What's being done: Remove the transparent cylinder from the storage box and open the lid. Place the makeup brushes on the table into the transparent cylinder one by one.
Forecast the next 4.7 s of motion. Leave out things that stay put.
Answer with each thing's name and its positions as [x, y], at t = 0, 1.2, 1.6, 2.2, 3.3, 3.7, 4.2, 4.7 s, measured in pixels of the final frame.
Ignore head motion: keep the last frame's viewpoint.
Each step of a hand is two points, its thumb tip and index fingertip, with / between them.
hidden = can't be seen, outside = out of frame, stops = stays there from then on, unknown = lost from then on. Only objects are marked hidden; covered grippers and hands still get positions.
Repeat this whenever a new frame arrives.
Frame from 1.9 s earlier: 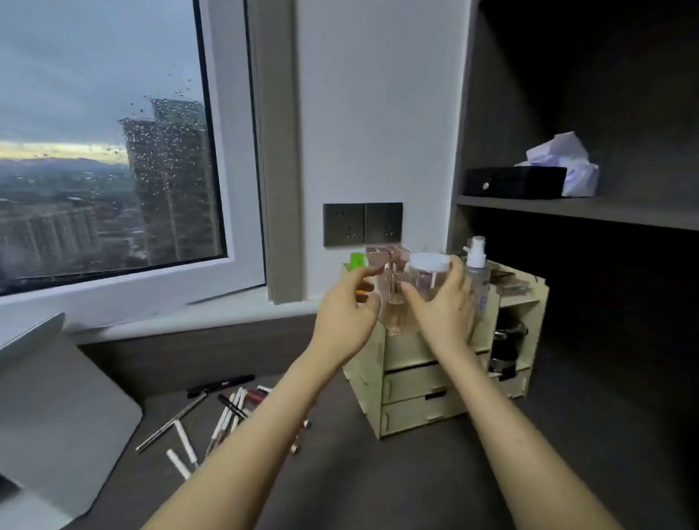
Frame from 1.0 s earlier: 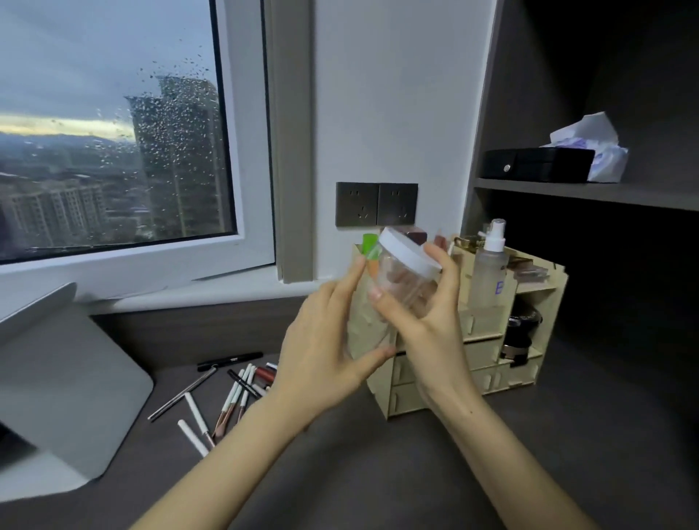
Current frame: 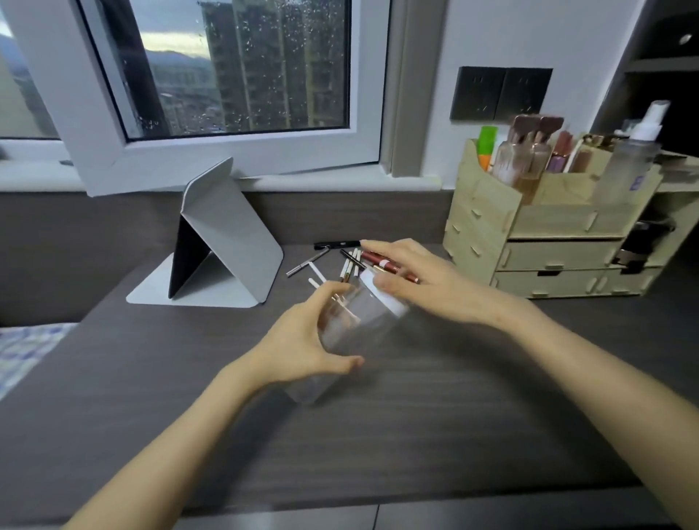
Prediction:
transparent cylinder jar: [344, 341] [286, 280] [285, 277] [308, 288] [313, 285] [308, 283] [314, 287] [314, 289]
white round lid: [384, 293] [451, 317] [442, 312] stops
beige makeup brush: [389, 274] [389, 274] [389, 274] [391, 232] [307, 301] [303, 300] hidden hidden
red tube with white band: [389, 266] [389, 266] [389, 266] [389, 266] [386, 262] [396, 257] [341, 287] [303, 301]
left hand: [366, 360]/[357, 290] [319, 289]/[270, 246] [316, 301]/[267, 251] [309, 316]/[293, 261] [308, 304]/[296, 255] [307, 304]/[292, 254] [306, 304]/[298, 254] [310, 300]/[301, 256]
right hand: [366, 277]/[352, 251] [435, 331]/[459, 315] [396, 284]/[416, 282] [432, 226]/[431, 227] [406, 267]/[418, 272] [426, 257]/[424, 260] [381, 287]/[374, 283] [330, 301]/[315, 304]

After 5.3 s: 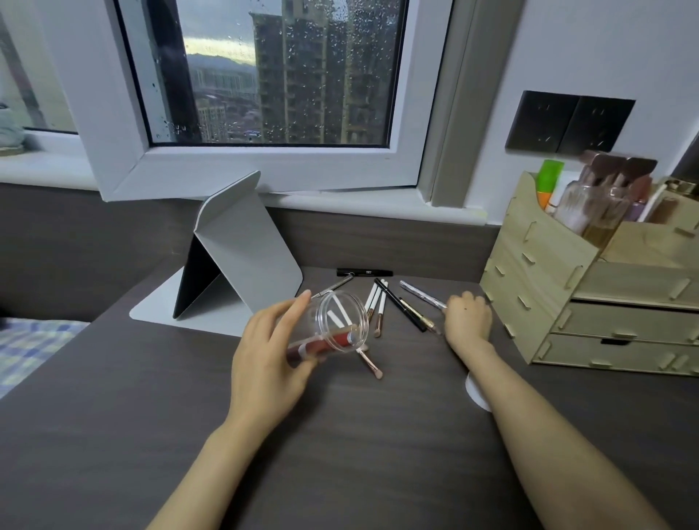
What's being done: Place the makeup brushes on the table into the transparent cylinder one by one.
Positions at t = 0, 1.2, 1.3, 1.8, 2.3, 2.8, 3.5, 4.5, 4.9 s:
transparent cylinder jar: [324, 327] [323, 335] [322, 334] [308, 316] [312, 314] [316, 321] [323, 331] [277, 297] [280, 300]
red tube with white band: [324, 344] [321, 351] [321, 350] [315, 331] [319, 330] [324, 333] [332, 345] [293, 308] [295, 310]
silver-white cosmetic pen: [425, 296] [321, 358] [316, 355] hidden hidden hidden hidden hidden hidden
thick black cosmetic pen: [365, 272] [365, 272] [365, 272] [356, 271] [357, 269] [392, 302] [310, 354] [265, 331] [267, 335]
left hand: [320, 347]/[306, 291] [315, 353]/[314, 295] [316, 351]/[311, 292] [307, 338]/[282, 281] [310, 339]/[285, 279] [318, 341]/[295, 283] [311, 350]/[308, 293] [299, 328]/[250, 268] [295, 330]/[250, 271]
right hand: [454, 307]/[456, 303] [359, 351]/[344, 352] [363, 341]/[344, 342] [375, 275]/[370, 265] [377, 267]/[375, 260] [407, 303]/[401, 300] [355, 339]/[342, 329] [350, 275]/[343, 274] [352, 285]/[345, 284]

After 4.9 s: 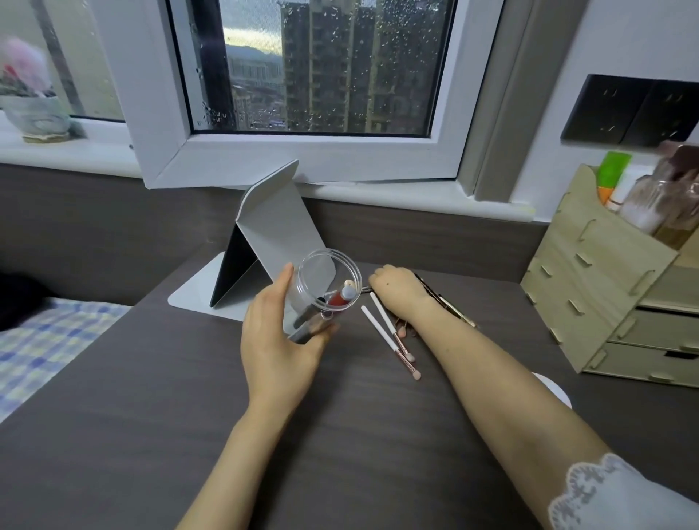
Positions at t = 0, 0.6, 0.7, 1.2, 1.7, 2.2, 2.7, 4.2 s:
transparent cylinder jar: [320, 294] [376, 330] [390, 348] [382, 342] [374, 332] [371, 329] [378, 342] [376, 336]
red tube with white band: [332, 304] [385, 344] [400, 362] [390, 360] [382, 348] [379, 344] [387, 362] [385, 353]
slim gray metallic pencil: [367, 290] [442, 336] [451, 348] [379, 347] hidden hidden hidden hidden
gold-handled makeup brush: [458, 313] [458, 313] [458, 313] [458, 313] [454, 310] [470, 320] [387, 336] hidden
slim black makeup pencil: [436, 296] [436, 296] [436, 296] [436, 296] [436, 296] [436, 296] [436, 296] [448, 348]
left hand: [334, 325]/[292, 263] [362, 349]/[357, 287] [366, 361]/[374, 301] [363, 363]/[367, 302] [365, 356]/[359, 294] [364, 353]/[354, 291] [358, 362]/[372, 301] [361, 356]/[361, 296]
right hand: [386, 280]/[378, 279] [488, 339]/[471, 330] [453, 356]/[465, 350] [473, 315]/[465, 329] [473, 315]/[478, 313] [496, 354]/[490, 348] [402, 342]/[421, 342] [509, 351]/[490, 344]

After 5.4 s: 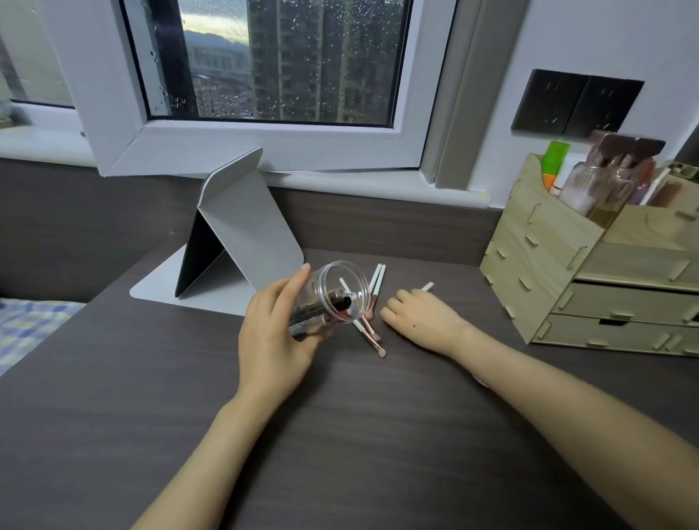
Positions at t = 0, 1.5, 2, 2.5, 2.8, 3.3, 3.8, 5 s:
transparent cylinder jar: [325, 299] [326, 300] [329, 307] [332, 312] [320, 297] [326, 301] [334, 307] [326, 297]
white makeup brush with rose-gold ferrule: [367, 335] [362, 330] [457, 253] [330, 320] [312, 306] hidden hidden hidden
white makeup brush with rose-gold ferrule: [359, 310] [359, 310] [359, 310] [359, 310] [359, 310] [377, 317] [464, 282] [309, 292]
white makeup brush with rose-gold ferrule: [422, 291] [319, 321] [322, 329] hidden hidden hidden hidden hidden
white makeup brush with rose-gold ferrule: [375, 292] [375, 292] [375, 292] [375, 292] [375, 292] [375, 292] [375, 292] [402, 286]
left hand: [327, 328]/[306, 265] [330, 325]/[305, 264] [332, 330]/[311, 272] [331, 331]/[318, 274] [320, 319]/[296, 265] [324, 324]/[305, 267] [327, 329]/[313, 271] [326, 324]/[303, 263]
right hand: [404, 312]/[404, 322] [370, 337]/[383, 335] [524, 261]/[522, 271] [357, 301]/[357, 306] [379, 288]/[384, 314] [390, 320]/[397, 323] [502, 258]/[498, 247] [383, 311]/[394, 313]

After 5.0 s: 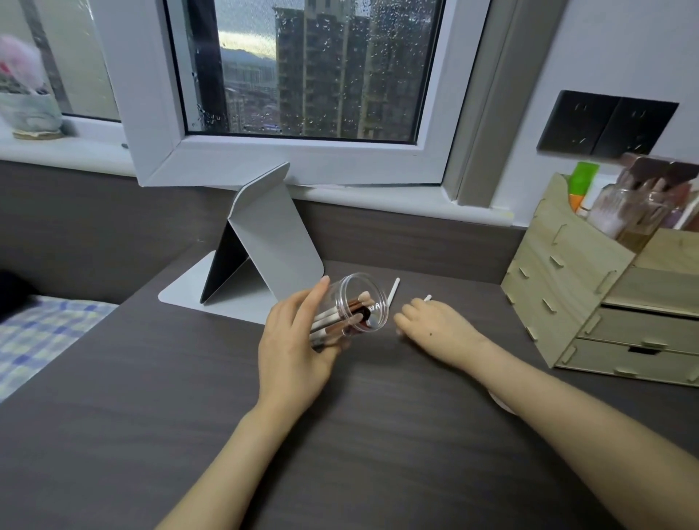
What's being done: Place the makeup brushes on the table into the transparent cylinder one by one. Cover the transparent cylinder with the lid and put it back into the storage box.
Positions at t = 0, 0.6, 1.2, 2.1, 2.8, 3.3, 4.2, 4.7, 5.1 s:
transparent cylinder jar: [346, 310] [359, 324] [355, 323] [348, 312] [343, 321] [355, 321] [375, 339] [390, 361] [396, 374]
white round lid: [502, 403] [502, 403] [502, 403] [502, 403] [502, 403] [512, 384] [444, 322] [455, 312] [471, 325]
red tube with white band: hidden hidden hidden hidden hidden hidden hidden [391, 381] [402, 393]
white makeup brush with rose-gold ferrule: [422, 303] [375, 306] [359, 316] [348, 303] hidden hidden hidden hidden hidden
white makeup brush with rose-gold ferrule: [391, 295] [391, 295] [391, 295] [450, 267] [345, 322] hidden hidden hidden hidden
left hand: [345, 338]/[326, 277] [358, 342]/[340, 284] [361, 347]/[340, 285] [347, 343]/[330, 279] [346, 346]/[335, 283] [354, 352]/[339, 285] [385, 382]/[370, 295] [413, 393]/[415, 297] [420, 402]/[427, 316]
right hand: [401, 326]/[413, 329] [414, 283]/[406, 283] [404, 307]/[378, 290] [472, 248]/[473, 238] [367, 311]/[364, 316] [473, 379]/[494, 335] [404, 357]/[423, 272] [434, 353]/[418, 281] [417, 305]/[424, 295]

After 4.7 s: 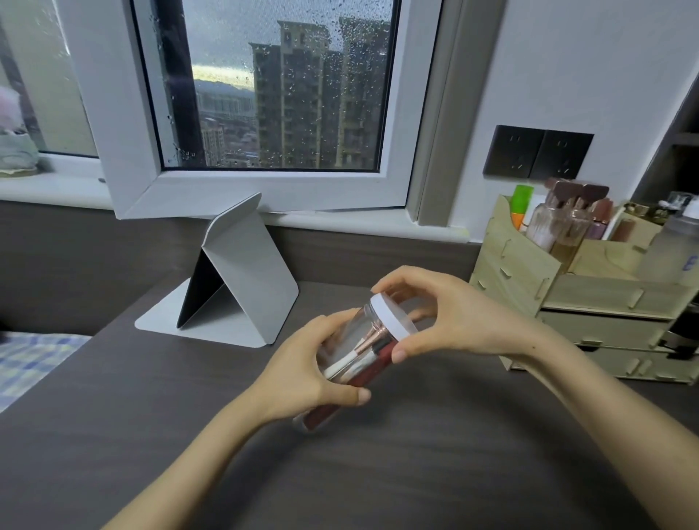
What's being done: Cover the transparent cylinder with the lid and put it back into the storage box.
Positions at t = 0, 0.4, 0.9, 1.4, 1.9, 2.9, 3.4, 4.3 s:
transparent cylinder jar: [349, 366] [355, 377] [362, 380] [364, 381] [362, 381] [410, 342] [621, 223] [613, 245]
white round lid: [393, 317] [403, 325] [407, 333] [409, 339] [408, 333] [429, 305] outside [629, 201]
red tube with white band: [352, 385] [361, 395] [364, 398] [365, 400] [366, 399] [431, 352] hidden hidden
left hand: [372, 395]/[371, 309] [378, 402]/[382, 325] [385, 408]/[382, 325] [386, 411]/[387, 328] [387, 408]/[383, 324] [428, 384]/[403, 302] [510, 262]/[485, 225] [529, 289]/[544, 252]
right hand: [386, 356]/[370, 294] [364, 313]/[378, 306] [389, 317]/[374, 301] [391, 311]/[374, 307] [399, 309]/[375, 295] [406, 299]/[419, 301] [645, 163]/[662, 149] [589, 213]/[632, 199]

